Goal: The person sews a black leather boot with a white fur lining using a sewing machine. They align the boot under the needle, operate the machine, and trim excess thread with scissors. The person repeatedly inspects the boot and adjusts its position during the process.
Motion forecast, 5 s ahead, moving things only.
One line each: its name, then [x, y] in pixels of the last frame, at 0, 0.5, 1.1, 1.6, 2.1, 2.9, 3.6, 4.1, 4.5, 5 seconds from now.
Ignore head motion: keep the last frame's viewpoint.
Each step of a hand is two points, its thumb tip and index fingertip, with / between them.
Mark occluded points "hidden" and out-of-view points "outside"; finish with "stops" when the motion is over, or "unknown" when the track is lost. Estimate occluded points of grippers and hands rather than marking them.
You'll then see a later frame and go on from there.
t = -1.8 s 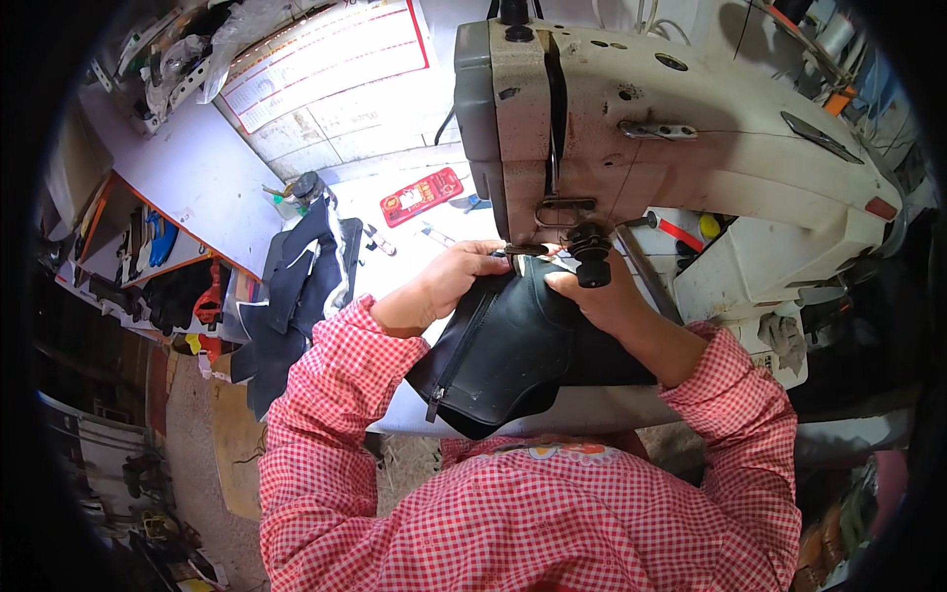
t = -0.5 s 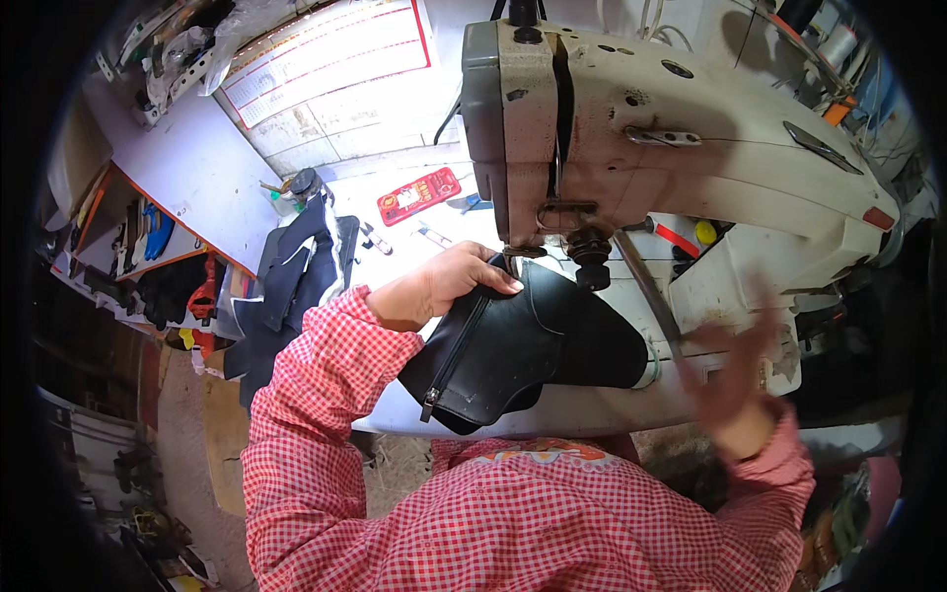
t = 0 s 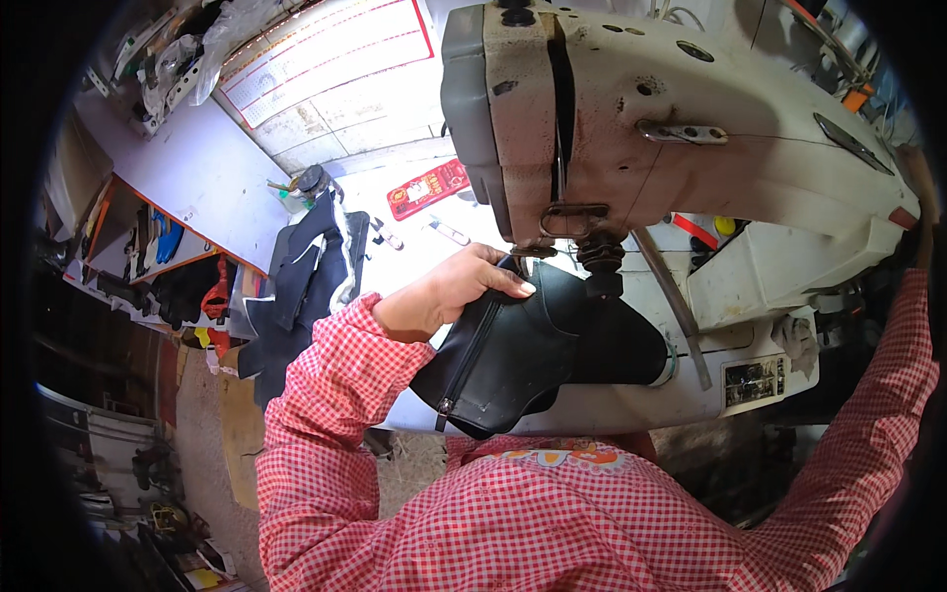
black leather boot with white fur lining: [525, 343] [528, 344] [527, 344] [529, 343] [549, 355] [553, 355] [530, 349] [527, 350] [524, 346] [519, 345]
left hand: [526, 288]/[532, 283] [524, 290]/[530, 282] [525, 287]/[531, 282] [514, 289]/[523, 280] [514, 281]/[532, 279] [526, 286]/[536, 277] [530, 282]/[538, 274] [519, 277]/[527, 266] [514, 272]/[530, 261] [515, 268]/[531, 262]

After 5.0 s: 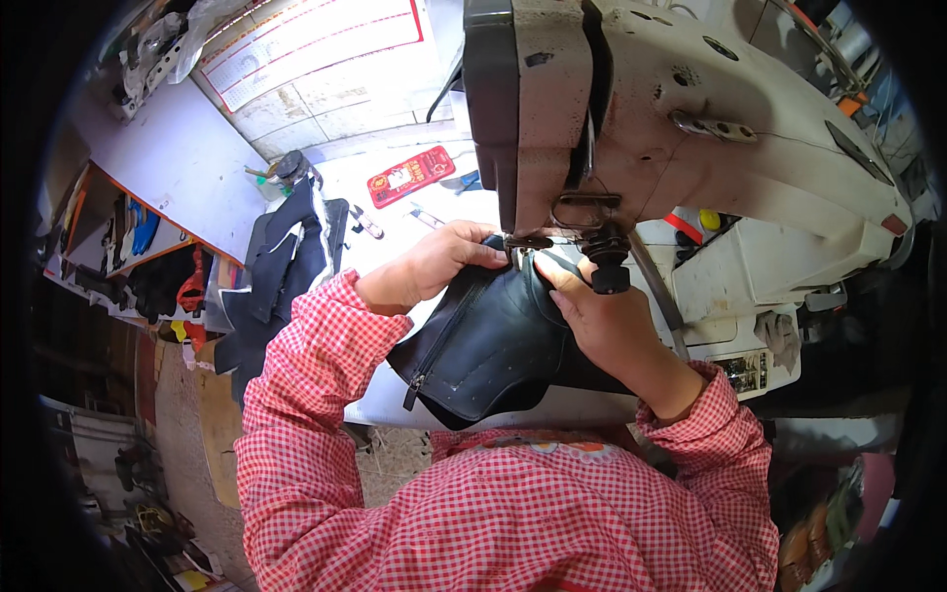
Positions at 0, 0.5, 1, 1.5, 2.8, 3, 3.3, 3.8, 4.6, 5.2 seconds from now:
black leather boot with white fur lining: [506, 337] [506, 334] [503, 333] [501, 330] [517, 326] [517, 328] [519, 325] [523, 325] [470, 409] [505, 402]
small pink thread snips: hidden hidden hidden hidden hidden hidden hidden hidden [607, 334] [585, 352]
left hand: [503, 259]/[519, 253] [505, 252]/[517, 251] [499, 262]/[510, 251] [505, 257]/[522, 252] [496, 250]/[522, 235] [500, 245]/[524, 233] [504, 240]/[527, 231] [498, 250]/[527, 241] [459, 361]/[453, 369] [465, 360]/[481, 336]
right hand: [554, 298]/[558, 283] [554, 296]/[554, 279] [550, 303]/[566, 277] [561, 299]/[551, 269] [685, 325]/[692, 279] [899, 272]/[916, 249] [908, 233]/[909, 222] [908, 172]/[907, 169] [897, 248]/[904, 228] [613, 323]/[607, 312]

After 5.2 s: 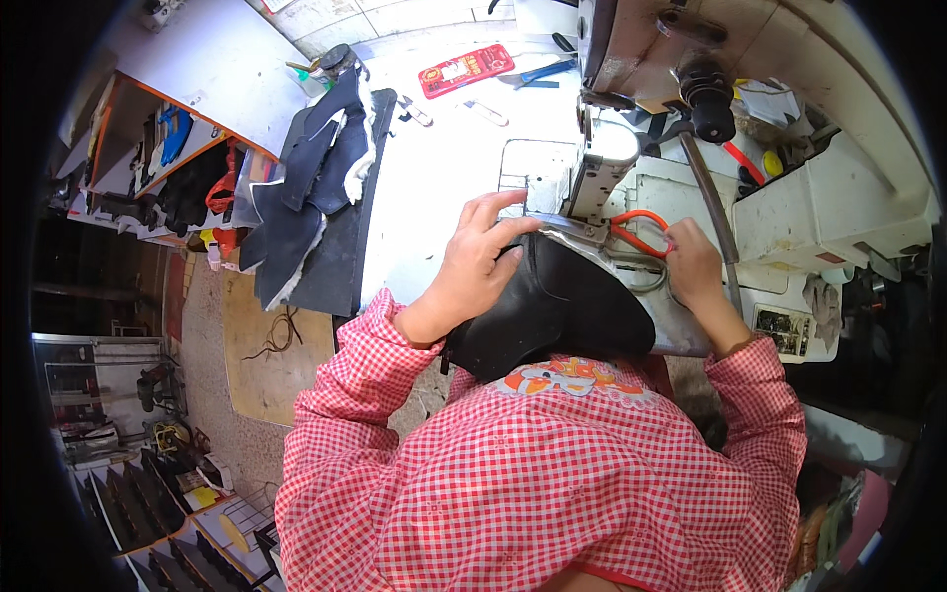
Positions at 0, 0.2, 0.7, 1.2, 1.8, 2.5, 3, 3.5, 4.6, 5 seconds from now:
black leather boot with white fur lining: [550, 303] [552, 303] [529, 311] [531, 308] [531, 310] [529, 309] [533, 309] [531, 309] [528, 306] [524, 254]
small pink thread snips: [644, 259] [635, 263] [561, 259] [558, 260] [554, 247] [550, 241] [552, 239] [549, 231] [594, 259] [586, 293]
left hand: [512, 251]/[533, 225] [517, 253]/[541, 227] [512, 255]/[530, 250] [513, 243]/[517, 247] [527, 263]/[514, 235] [520, 250]/[514, 248] [524, 252]/[514, 235] [522, 245]/[515, 240] [512, 267]/[521, 231] [499, 299]/[496, 309]
right hand: [669, 243]/[665, 230] [638, 266]/[641, 254] [568, 276]/[585, 263] [568, 275]/[581, 268] [567, 264]/[577, 250] [563, 255]/[571, 239] [566, 255]/[569, 234] [564, 246]/[570, 234] [585, 240]/[582, 243] [596, 309]/[588, 295]

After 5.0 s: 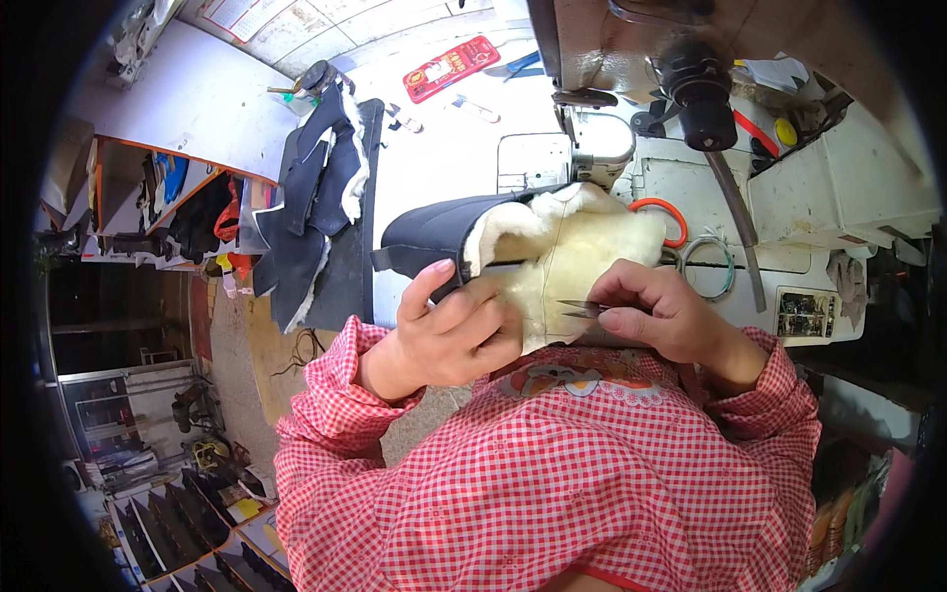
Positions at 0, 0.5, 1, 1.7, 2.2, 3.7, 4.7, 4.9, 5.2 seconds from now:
black leather boot with white fur lining: [530, 258] [551, 262] [551, 263] [548, 270] [536, 294] [501, 272] stops
small pink thread snips: [587, 309] [584, 320] [588, 310] [591, 289] [565, 309] [626, 295] [694, 281] [712, 266] [707, 266]
left hand: [499, 318]/[496, 330] [503, 306]/[505, 320] [504, 306]/[507, 319] [504, 314]/[509, 324] [505, 346]/[509, 347] [378, 268]/[396, 272] [316, 262]/[314, 259] [295, 293]/[265, 271] [398, 292]/[393, 268]
right hand: [600, 322]/[593, 306] [587, 339]/[596, 314] [598, 322]/[607, 306] [591, 315]/[604, 286] [553, 316]/[560, 305] [626, 288]/[625, 267] [695, 278]/[695, 267] [708, 263]/[716, 251] [702, 260]/[712, 246]

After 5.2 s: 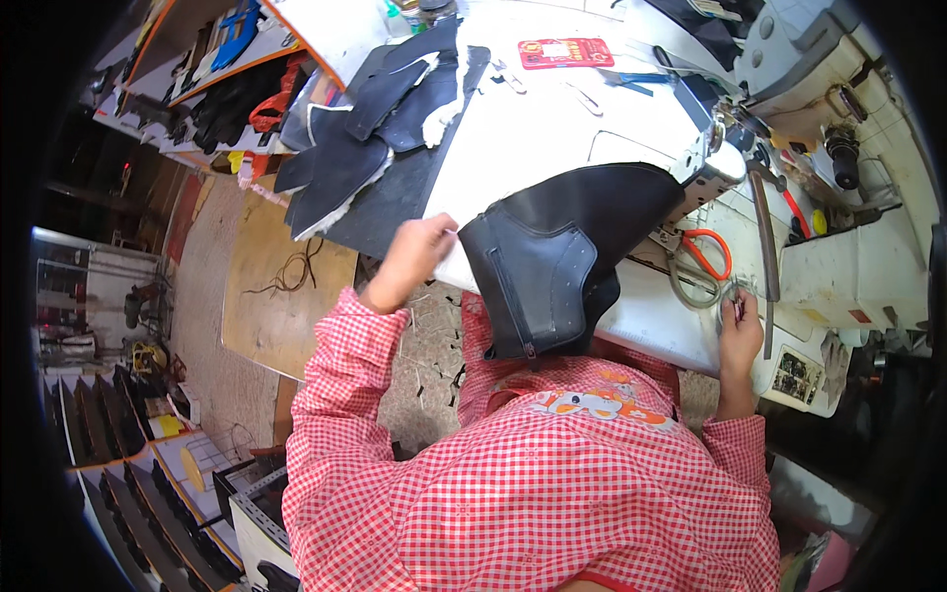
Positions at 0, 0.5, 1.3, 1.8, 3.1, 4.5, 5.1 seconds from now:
black leather boot with white fur lining: [559, 252] [558, 251] [494, 216] [526, 244] [517, 237] [532, 243] [571, 220]
left hand: [446, 234]/[452, 208] [523, 213]/[534, 203] [450, 209]/[446, 186] [487, 222]/[489, 207] [465, 191]/[469, 169] [496, 232]/[468, 188] [548, 184]/[521, 131]
right hand: [727, 302]/[739, 293] [620, 312]/[633, 282] [567, 210]/[553, 183] [584, 237]/[580, 209] [581, 222]/[571, 192] [602, 229]/[594, 198] [653, 231]/[641, 205]

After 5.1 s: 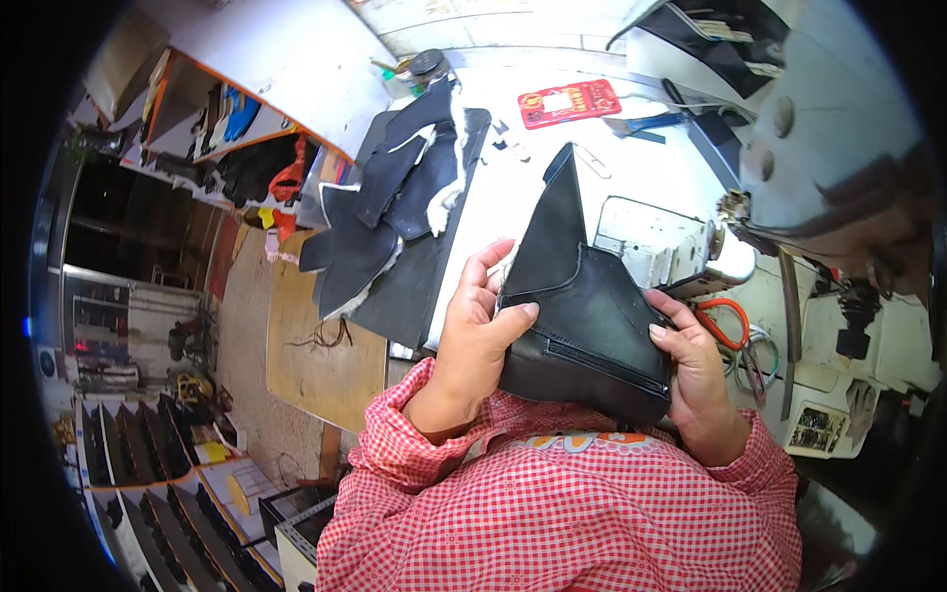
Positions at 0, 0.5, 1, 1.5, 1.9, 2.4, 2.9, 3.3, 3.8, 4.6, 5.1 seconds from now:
black leather boot with white fur lining: [574, 311] [633, 329] [653, 337] [647, 336] [501, 294] [476, 309] [494, 317] [524, 328] [532, 328] [517, 332] [507, 325]
left hand: [535, 306]/[510, 239] [594, 313]/[581, 250] [611, 321]/[591, 257] [589, 337]/[578, 266] [461, 322]/[494, 306] [461, 330]/[447, 316] [490, 320]/[464, 285] [509, 345]/[473, 270] [509, 367]/[496, 324] [505, 341]/[506, 306] [471, 278]/[475, 262]
right hand: [653, 328]/[645, 293] [701, 357]/[689, 324] [712, 364]/[703, 325] [700, 367]/[705, 322] [537, 405]/[511, 383] [550, 390]/[519, 332] [529, 365]/[526, 291] [520, 268]/[512, 249] [548, 266]/[552, 250] [554, 345]/[556, 268] [561, 335]/[545, 313]

